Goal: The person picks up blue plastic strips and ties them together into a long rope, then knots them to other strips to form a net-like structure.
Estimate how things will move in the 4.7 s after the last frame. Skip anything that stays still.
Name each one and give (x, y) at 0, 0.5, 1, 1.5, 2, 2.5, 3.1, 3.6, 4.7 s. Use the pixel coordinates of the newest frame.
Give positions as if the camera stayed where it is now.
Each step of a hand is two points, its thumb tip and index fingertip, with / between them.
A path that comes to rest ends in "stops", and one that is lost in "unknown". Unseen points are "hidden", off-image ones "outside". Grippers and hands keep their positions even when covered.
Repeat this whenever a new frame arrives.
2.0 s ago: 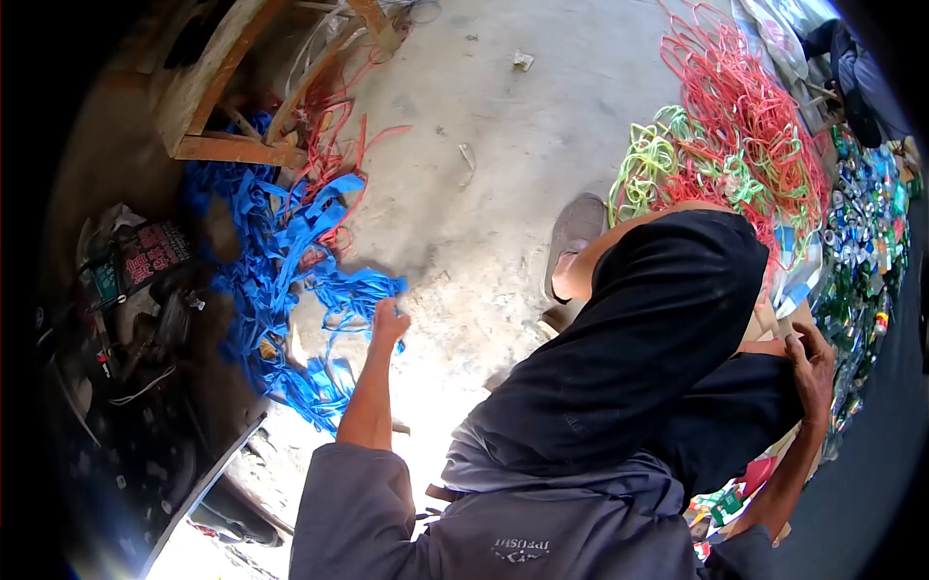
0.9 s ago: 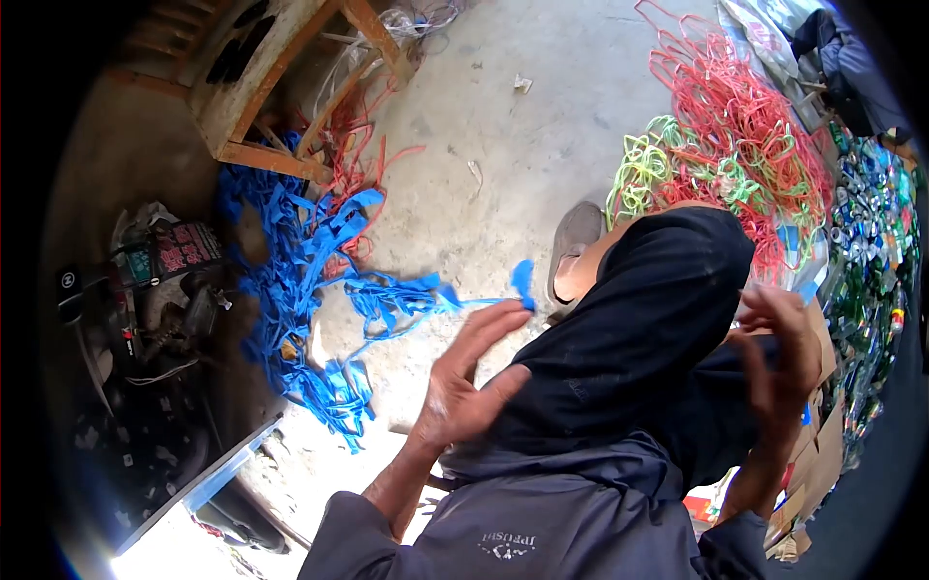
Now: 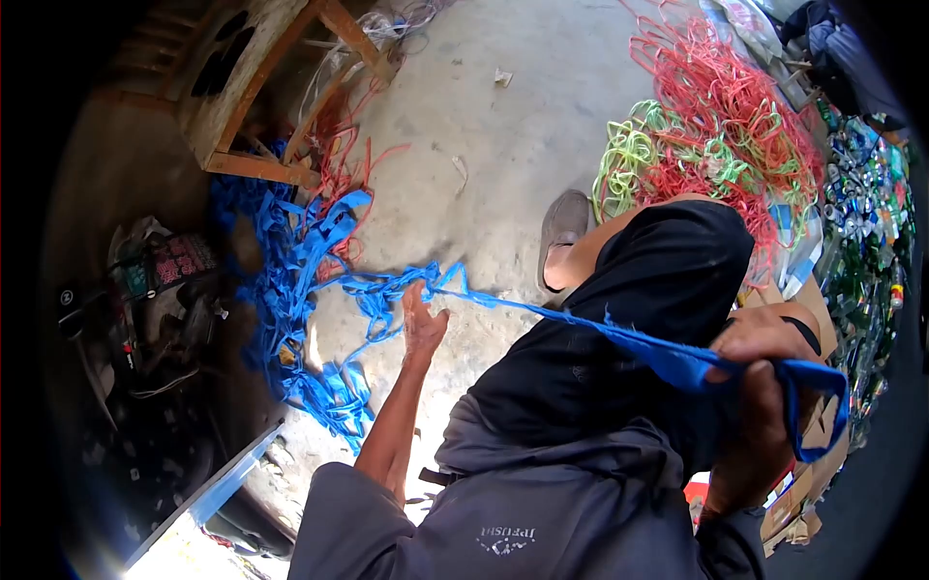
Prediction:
long blue plastic strip: (559, 316) (569, 325) (595, 300) (619, 219) (761, 38) (802, 23) (891, 190) (855, 185) (829, 201)
left hand: (445, 307)/(424, 278) (458, 309)/(445, 280) (461, 283)/(463, 274) (413, 146)/(408, 142) outside unknown
right hand: (751, 360)/(733, 342) (794, 404)/(766, 378) (865, 371)/(844, 344) (903, 315)/(893, 282) (899, 308)/(892, 290) (841, 319)/(846, 307) (871, 192)/(887, 164) (895, 222)/(888, 212) (875, 322)/(869, 321)

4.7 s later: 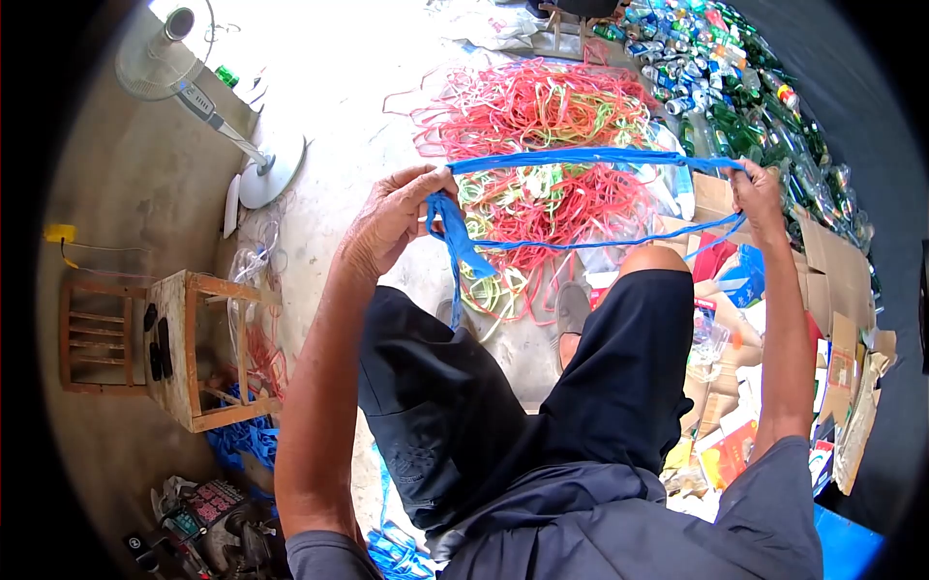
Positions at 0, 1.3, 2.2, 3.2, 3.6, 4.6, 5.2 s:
long blue plastic strip: (537, 157) (523, 233) (530, 252) (527, 264) (530, 272) (543, 284) (550, 298)
left hand: (443, 170)/(452, 192) (497, 222)/(517, 188) (515, 263)/(520, 226) (512, 263)/(518, 242) (518, 267)/(525, 249) (524, 269)/(533, 249) (539, 276)/(543, 283)
right hand: (729, 167)/(723, 172) (553, 246)/(552, 252) (596, 223)/(583, 235) (600, 230)/(596, 203) (553, 275)/(550, 266) (571, 285)/(567, 276) (575, 288)/(571, 278)

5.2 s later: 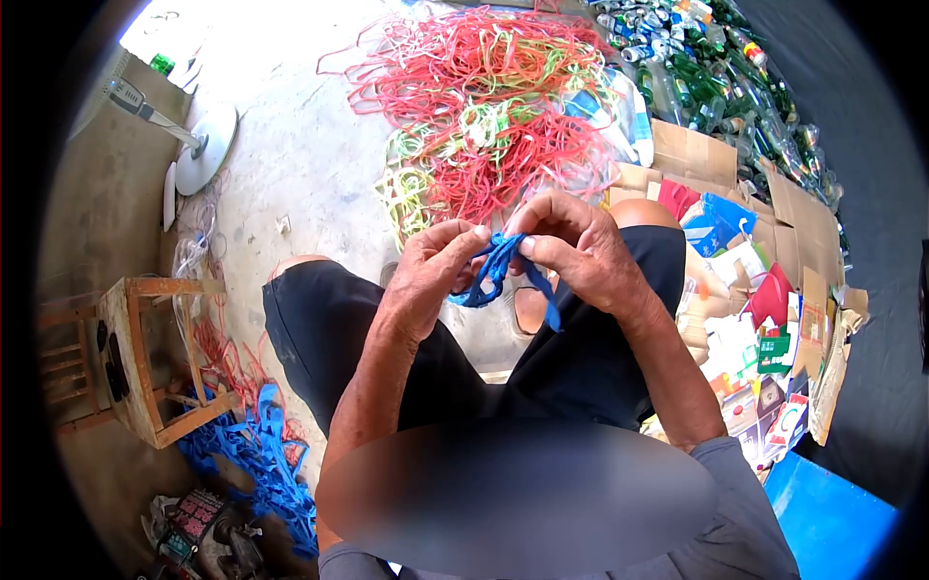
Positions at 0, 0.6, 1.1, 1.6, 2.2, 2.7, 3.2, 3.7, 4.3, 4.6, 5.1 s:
long blue plastic strip: (496, 258) (505, 251) (493, 253) (483, 257) (482, 248) (504, 247) (512, 223) (523, 223) (518, 204) (542, 180) (579, 161)
left hand: (482, 232)/(487, 240) (502, 240)/(506, 234) (477, 225)/(490, 235) (468, 218)/(482, 226) (461, 218)/(473, 225) (450, 216)/(465, 221) (447, 214)/(459, 211) (463, 219)/(470, 219) (468, 213)/(477, 204) (470, 151)/(492, 160) (500, 155)/(523, 161)
right hand: (526, 245)/(520, 233) (520, 221)/(519, 222) (528, 222)/(513, 220) (527, 246)/(514, 236) (538, 234)/(534, 224) (567, 190)/(554, 183) (585, 167)/(578, 161) (606, 148)/(595, 140) (615, 110)/(597, 96) (633, 74)/(612, 61) (673, 49)/(648, 35)

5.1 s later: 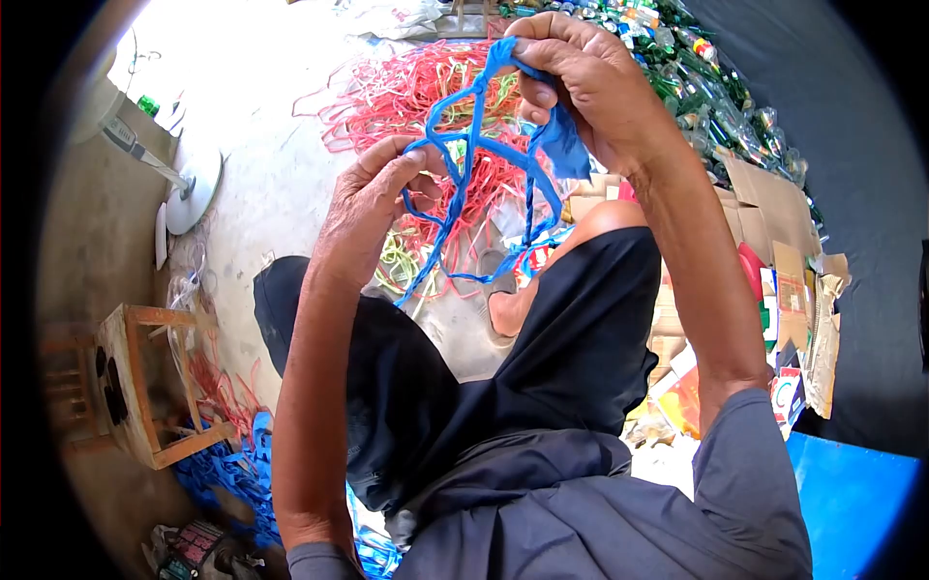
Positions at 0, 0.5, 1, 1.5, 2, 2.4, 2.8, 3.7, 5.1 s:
long blue plastic strip: (472, 145) (512, 183) (486, 200) (446, 239) (456, 251) (460, 251) (451, 251) (444, 245) (451, 260)
left hand: (417, 153)/(437, 156) (443, 152)/(466, 124) (459, 183)/(476, 195) (430, 191)/(436, 213) (431, 202)/(444, 220) (442, 227)/(452, 229) (441, 245)/(438, 243) (428, 250)/(437, 247) (441, 260)/(453, 234)
right hand: (521, 43)/(504, 39) (531, 123)/(522, 120) (495, 152)/(489, 149) (460, 232)/(456, 228) (471, 246)/(468, 235) (466, 233)/(465, 226) (471, 242)/(468, 238) (482, 209)/(469, 202) (445, 227)/(435, 236)

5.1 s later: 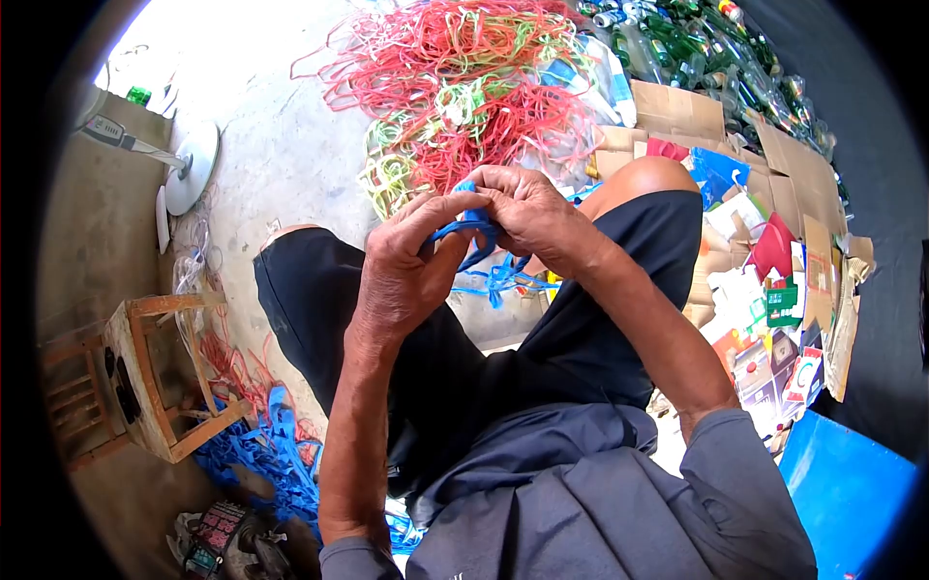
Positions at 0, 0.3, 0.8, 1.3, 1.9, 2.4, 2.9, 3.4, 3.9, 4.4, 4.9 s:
long blue plastic strip: (479, 232) (478, 234) (467, 240) (468, 241) (472, 241) (475, 226) (476, 223) (466, 228) (458, 232) (466, 243) (472, 249)
left hand: (467, 232)/(481, 201) (462, 231)/(471, 198) (453, 242)/(450, 241) (445, 237)/(452, 245) (452, 230)/(468, 229) (445, 217)/(456, 219) (439, 225)/(450, 208) (433, 227)/(451, 214) (433, 227)/(452, 213) (425, 227)/(441, 215) (428, 226)/(441, 217)
right hand: (470, 191)/(458, 202) (464, 201)/(448, 210) (484, 246)/(456, 212) (500, 230)/(502, 205) (491, 254)/(482, 260) (535, 221)/(525, 222) (532, 178)/(531, 181) (500, 193)/(493, 183) (460, 257)/(463, 213) (483, 245)/(473, 258) (502, 261)/(467, 268)

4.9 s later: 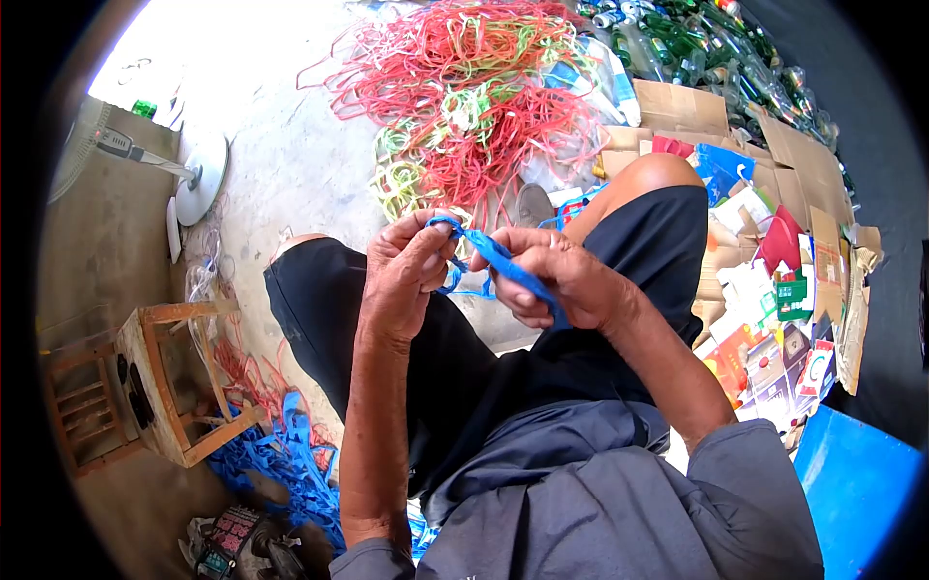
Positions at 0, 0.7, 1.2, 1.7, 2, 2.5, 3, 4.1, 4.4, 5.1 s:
long blue plastic strip: (482, 246) (489, 233) (491, 240) (489, 251) (479, 258) (466, 242) (470, 252) (484, 240) (490, 222) (453, 140)
left hand: (439, 226)/(451, 217) (452, 232)/(464, 227) (443, 231)/(456, 225) (430, 227)/(444, 221) (424, 225)/(437, 218) (429, 225)/(442, 223) (435, 227)/(448, 222) (451, 233)/(461, 224) (443, 220)/(449, 194) (304, 122)/(304, 92)
right hand: (511, 257)/(478, 265) (588, 160)/(521, 250) (571, 198)/(543, 261) (549, 233)/(533, 282) (529, 246)/(503, 301) (537, 249)/(522, 273) (490, 264)/(467, 270) (570, 198)/(549, 239) (570, 170)/(556, 207) (658, 71)/(618, 88)

